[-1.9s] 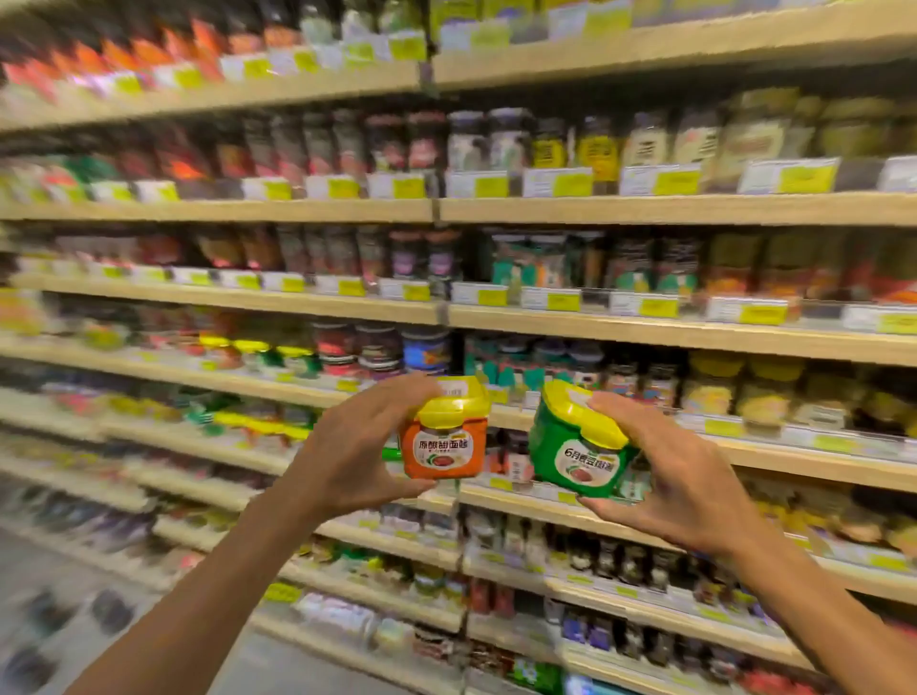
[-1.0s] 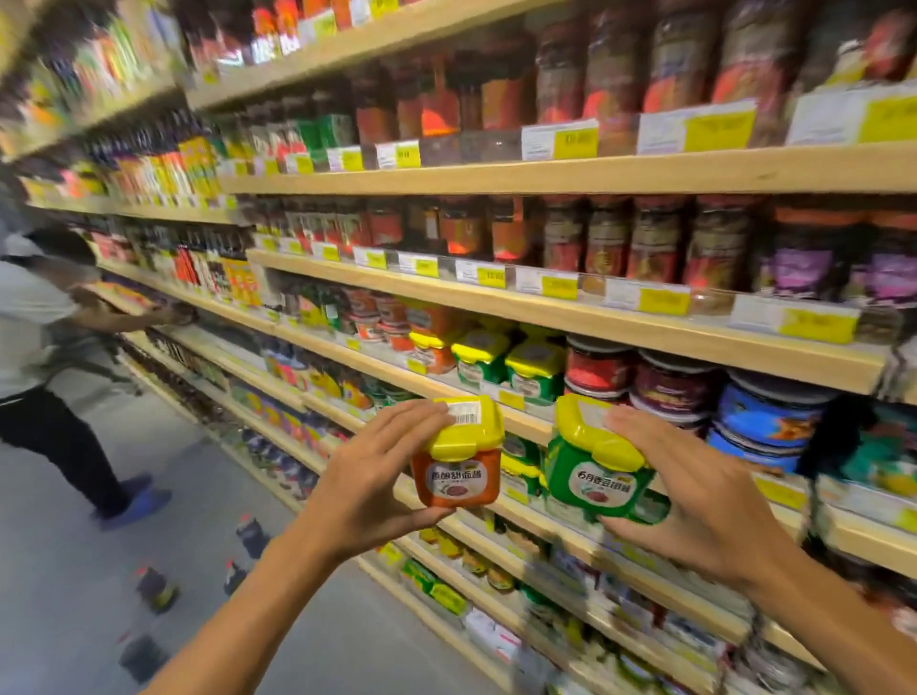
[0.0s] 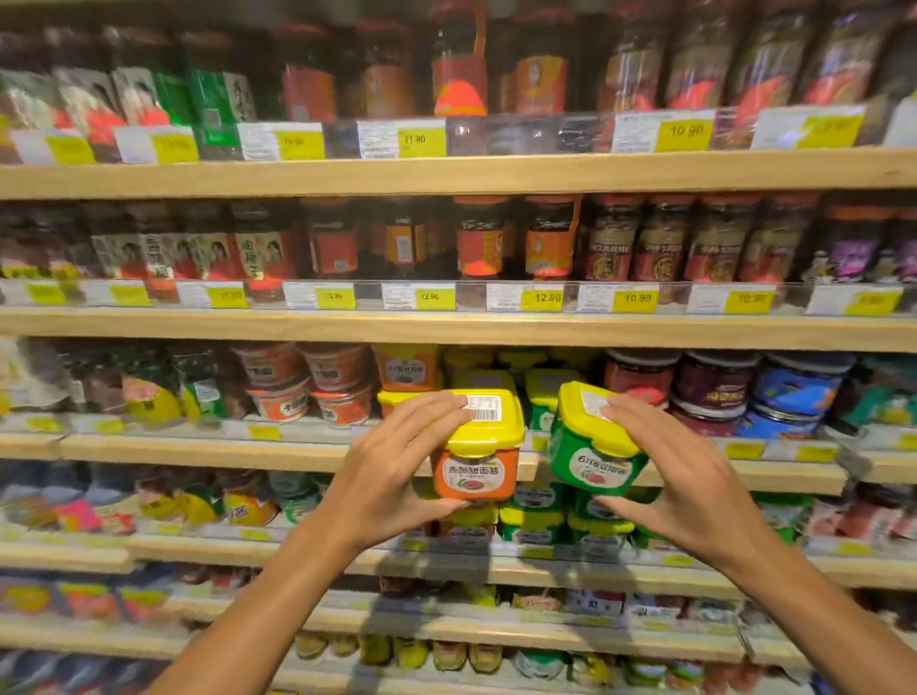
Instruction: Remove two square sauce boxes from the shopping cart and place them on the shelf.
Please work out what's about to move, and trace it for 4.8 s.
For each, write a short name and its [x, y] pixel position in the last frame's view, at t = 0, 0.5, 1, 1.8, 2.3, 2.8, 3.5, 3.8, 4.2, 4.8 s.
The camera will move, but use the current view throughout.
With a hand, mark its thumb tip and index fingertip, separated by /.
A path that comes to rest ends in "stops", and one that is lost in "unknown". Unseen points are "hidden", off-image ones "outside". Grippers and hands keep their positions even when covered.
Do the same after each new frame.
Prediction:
orange square sauce box with yellow lid: [477, 446] [479, 439] [464, 434] [480, 446] [498, 451] [502, 447] [491, 412] [482, 389] [483, 373] [483, 374]
green square sauce box with yellow lid: [596, 440] [565, 395] [553, 375] [564, 368] stops
left hand: [472, 495]/[466, 406] [471, 491]/[474, 404] [459, 486]/[459, 402] [471, 498]/[474, 414] [492, 501]/[492, 419] [496, 496]/[459, 409] [482, 462]/[452, 406] [476, 435]/[448, 384] [475, 409]/[444, 362] [483, 454]/[483, 410]
right hand: [602, 501]/[609, 405] [574, 446]/[574, 368] [570, 416]/[575, 363] [564, 392]/[597, 365] [498, 509]/[550, 423] [503, 494]/[550, 424] [494, 449]/[538, 385] [484, 420]/[524, 364] [481, 390]/[504, 365] [530, 444]/[545, 403]

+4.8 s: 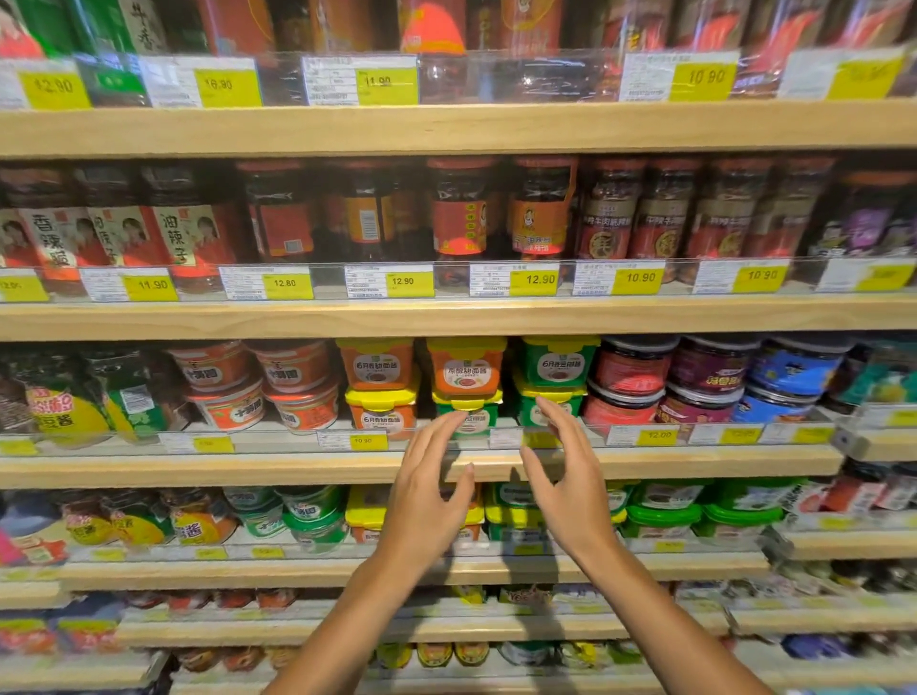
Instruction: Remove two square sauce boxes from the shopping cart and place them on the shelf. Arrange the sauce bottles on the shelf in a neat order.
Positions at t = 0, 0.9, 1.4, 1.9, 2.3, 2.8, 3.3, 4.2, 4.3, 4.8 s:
dark sauce jar with yellow barcode label: [368, 211] [368, 211] [368, 211] [368, 211] [368, 211] [368, 211] [368, 211] [371, 227] stops
left hand: [472, 462]/[470, 412] [489, 405]/[502, 355] [476, 268]/[478, 212] [477, 223]/[425, 232] [479, 230]/[430, 239] [353, 250]/[346, 198] [258, 238]/[217, 204] [209, 239]/[198, 177] [225, 239]/[211, 181] [278, 242]/[245, 254]
right hand: [524, 447]/[538, 400] [576, 390]/[565, 348] [592, 264]/[588, 220] [536, 232]/[578, 235] [525, 234]/[586, 245] [479, 230]/[491, 191] [340, 229]/[391, 229] [344, 230]/[399, 229] [344, 230]/[398, 229] [355, 241]/[397, 238]

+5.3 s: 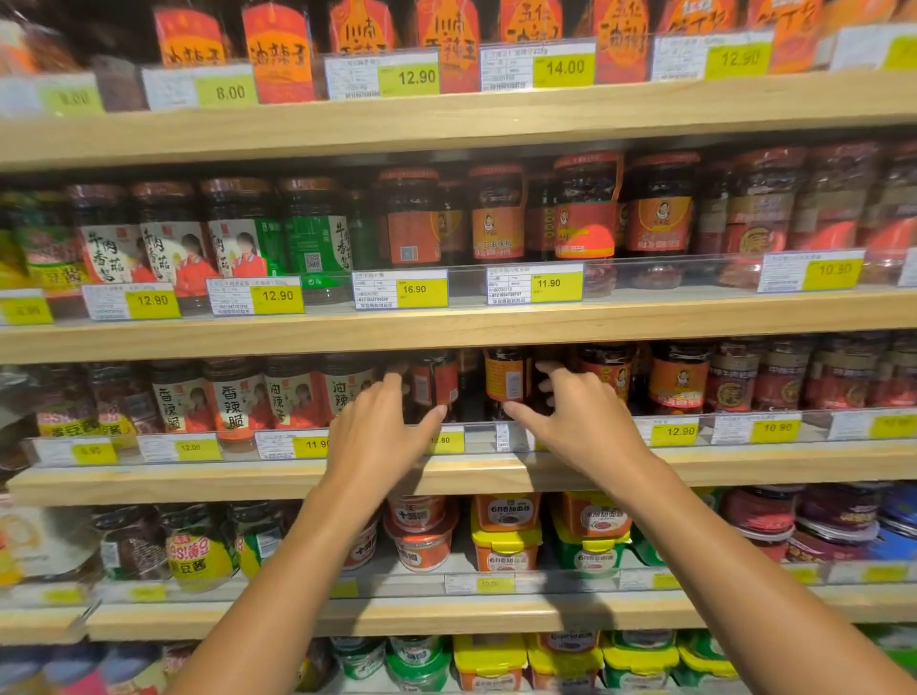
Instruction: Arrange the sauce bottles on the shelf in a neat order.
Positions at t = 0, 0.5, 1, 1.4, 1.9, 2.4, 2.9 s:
left hand: [444, 405]/[402, 394] [503, 324]/[492, 279] [634, 267]/[621, 231] [626, 267]/[611, 230] [463, 261]/[438, 252] [464, 265]/[453, 245] [456, 269]/[442, 239]
right hand: [504, 404]/[540, 384] [620, 308]/[623, 274] [688, 251]/[685, 226] [674, 255]/[668, 224] [529, 274]/[521, 228] [465, 284]/[469, 246] [468, 284]/[475, 243]

